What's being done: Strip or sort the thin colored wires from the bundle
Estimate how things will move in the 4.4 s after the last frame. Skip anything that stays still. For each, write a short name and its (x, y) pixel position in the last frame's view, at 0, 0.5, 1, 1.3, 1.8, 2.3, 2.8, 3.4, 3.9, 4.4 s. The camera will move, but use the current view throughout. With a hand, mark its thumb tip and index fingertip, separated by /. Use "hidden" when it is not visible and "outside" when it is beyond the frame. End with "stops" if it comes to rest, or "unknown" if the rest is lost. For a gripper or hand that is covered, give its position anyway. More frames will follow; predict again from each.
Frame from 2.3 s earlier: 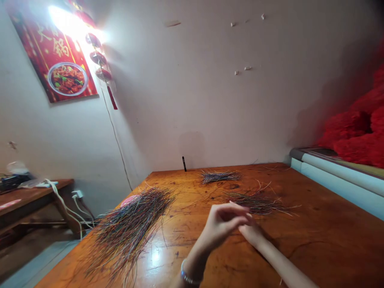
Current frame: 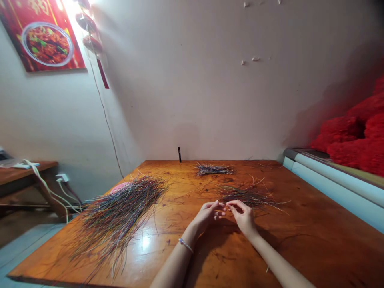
thin colored wire: (224, 204) (224, 206) (224, 207) (224, 205) (225, 205) (224, 206) (225, 210) (225, 211) (192, 187) (161, 185)
left hand: (219, 202)/(224, 207) (222, 207)/(226, 212) (223, 209)/(225, 213) (223, 206)/(223, 210) (223, 208)/(225, 206) (223, 207)/(225, 209) (226, 212)/(225, 216) (226, 212)/(224, 217) (201, 188)/(201, 192) (173, 181)/(170, 178)

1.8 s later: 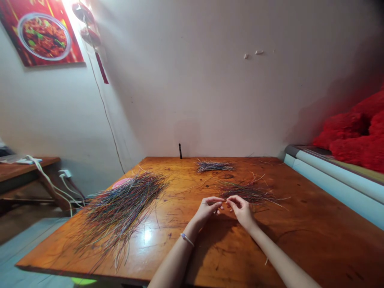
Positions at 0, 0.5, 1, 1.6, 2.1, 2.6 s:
thin colored wire: (226, 201) (224, 201) (225, 205) (225, 206) (192, 183) (161, 181)
left hand: (224, 203)/(225, 202) (223, 203)/(225, 204) (226, 208)/(225, 211) (226, 208)/(224, 212) (202, 184)/(201, 188) (173, 177)/(170, 173)

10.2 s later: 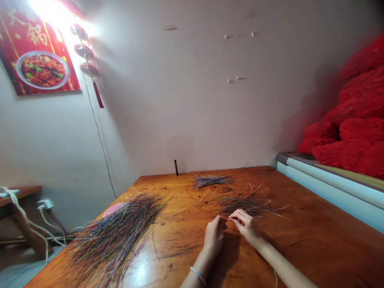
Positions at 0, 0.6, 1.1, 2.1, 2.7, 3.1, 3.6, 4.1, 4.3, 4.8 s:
right hand: (232, 218)/(230, 222) (232, 220)/(230, 219) (232, 222)/(231, 218) (235, 224)/(233, 227) (235, 224)/(235, 228) (235, 223)/(234, 226) (233, 220)/(232, 224) (232, 222)/(233, 227) stops

